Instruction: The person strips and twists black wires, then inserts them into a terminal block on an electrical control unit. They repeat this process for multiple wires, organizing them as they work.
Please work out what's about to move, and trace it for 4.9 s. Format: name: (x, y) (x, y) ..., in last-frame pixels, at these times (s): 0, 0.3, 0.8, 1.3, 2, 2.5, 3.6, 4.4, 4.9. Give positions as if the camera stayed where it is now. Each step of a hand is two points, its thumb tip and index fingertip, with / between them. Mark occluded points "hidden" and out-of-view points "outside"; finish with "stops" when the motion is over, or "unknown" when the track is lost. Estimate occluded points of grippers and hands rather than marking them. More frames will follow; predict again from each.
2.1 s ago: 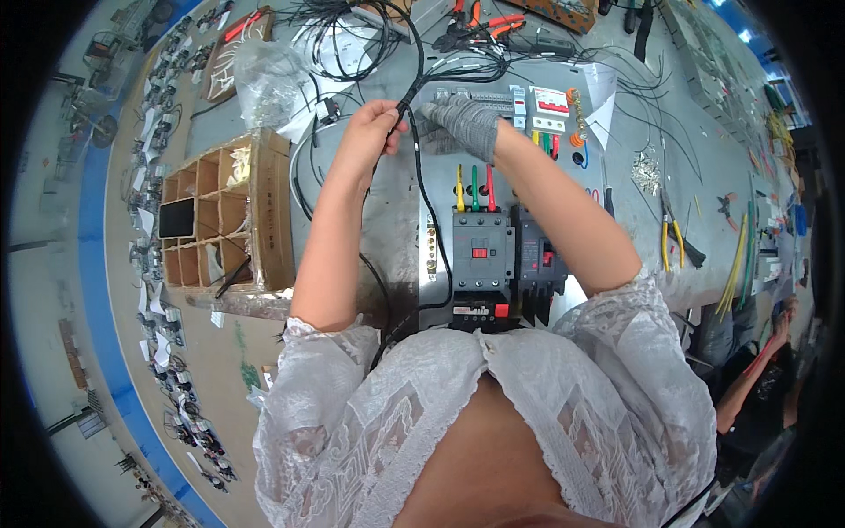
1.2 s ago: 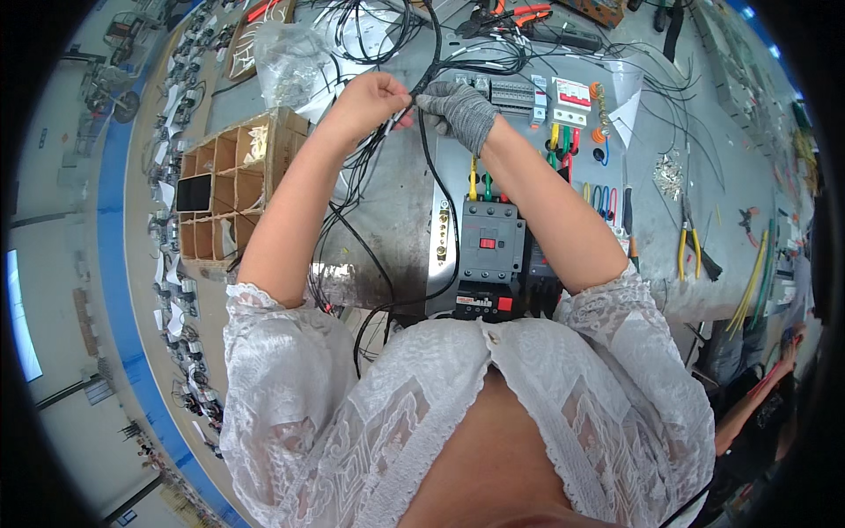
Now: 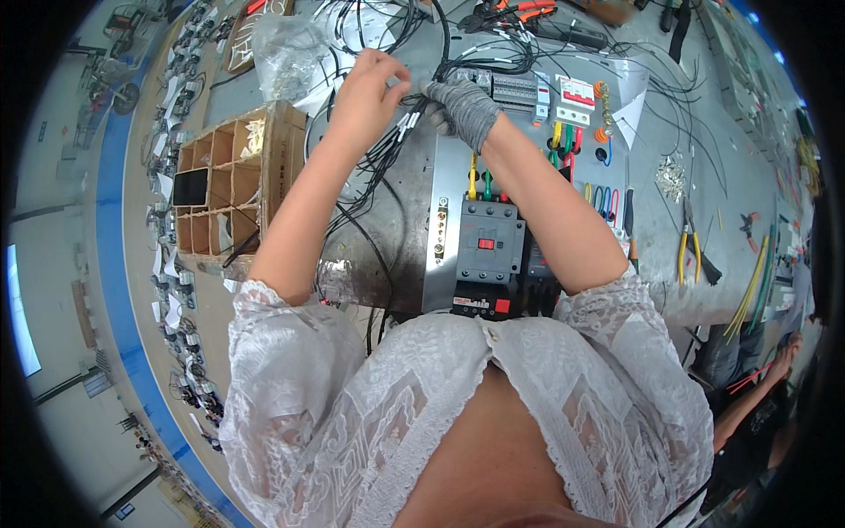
bundle of black wires with white labels: (397, 132) (410, 110) (409, 114) (408, 110) (399, 134) (398, 135) (385, 141) (386, 138) (419, 97)
black spiral cable wrap: (400, 209) (406, 226) (410, 224) (418, 223) (420, 221) (418, 216) (294, 199) (421, 232) (389, 246)
left hand: (405, 83)/(399, 79) (411, 118)/(402, 113) (413, 118)/(403, 111) (412, 117)/(400, 114) (413, 116)/(400, 120) (404, 106)/(403, 102) (163, 496)/(169, 482) (361, 114)/(361, 98) (416, 106)/(412, 98)
right hand: (422, 82)/(424, 99) (418, 83)/(427, 100) (413, 90)/(419, 102) (414, 86)/(420, 103) (414, 87)/(417, 101) (412, 94)/(416, 107) (415, 96)/(418, 105) stops

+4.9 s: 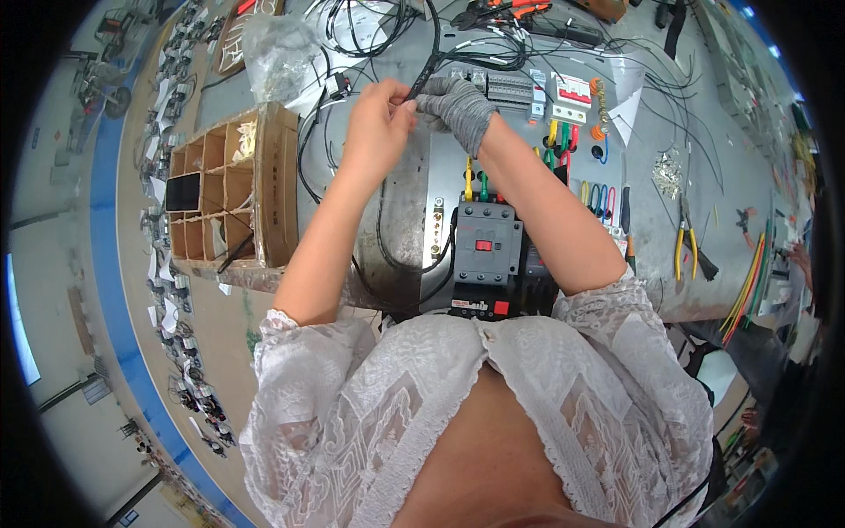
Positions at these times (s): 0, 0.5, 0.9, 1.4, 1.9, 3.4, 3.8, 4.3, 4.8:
bundle of black wires with white labels: (415, 95) (395, 137) (379, 134) (381, 151) (415, 112) (430, 107) (403, 153) (398, 160) (394, 160)
black spiral cable wrap: (385, 247) (392, 231) (317, 72) (397, 364) (520, 199) (454, 196) (430, 199) (425, 231) (423, 235)
left hand: (411, 104)/(408, 96) (402, 92)/(399, 88) (228, 35)/(226, 46) outside (399, 149)/(395, 131) (427, 121)/(430, 109) (375, 123)/(385, 111) (348, 185)/(349, 174) (358, 178)/(355, 173)
right hand: (414, 97)/(413, 96) (415, 87)/(418, 100) (415, 87)/(419, 105) (418, 84)/(419, 95) (419, 91)/(424, 93) (430, 108)/(432, 112) (437, 112)/(433, 110) (446, 109)/(443, 114) (444, 107)/(440, 116)

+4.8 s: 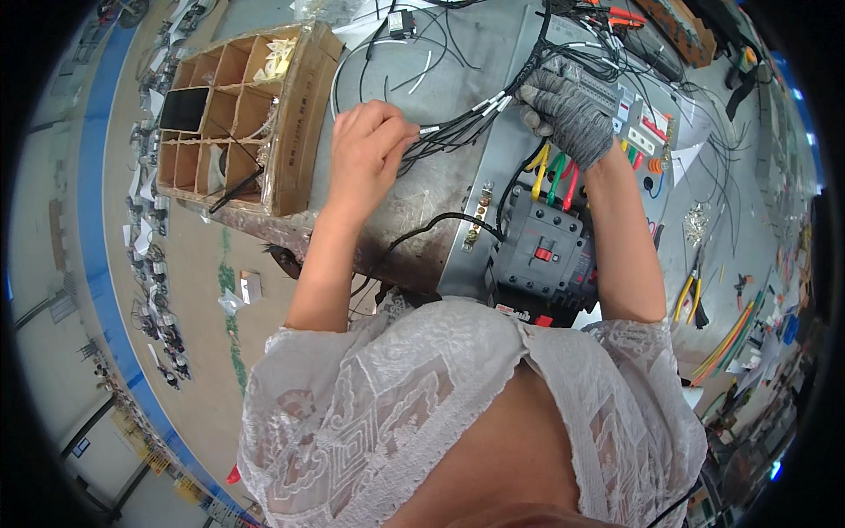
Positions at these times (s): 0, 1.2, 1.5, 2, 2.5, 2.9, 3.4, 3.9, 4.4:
bundle of black wires with white labels: (456, 127) (461, 121) (469, 118) (459, 92) (459, 101) (439, 116) (456, 120) (463, 127) (439, 120)
black spiral cable wrap: (462, 216) (463, 217) (477, 226) (474, 244) (465, 251) stops
left hand: (409, 136)/(408, 129) (445, 156)/(433, 123) (457, 142)/(449, 126) (435, 98)/(415, 88) (429, 89)/(416, 101) (381, 99)/(365, 111) (312, 175)/(297, 155) (175, 300)/(176, 292) (373, 242)/(371, 223)
right hand: (525, 87)/(517, 94) (527, 83)/(517, 85) (525, 85)/(514, 86) (522, 78)/(513, 81) (528, 75)/(519, 80) (530, 74)/(526, 81) (528, 75)/(522, 79) stops

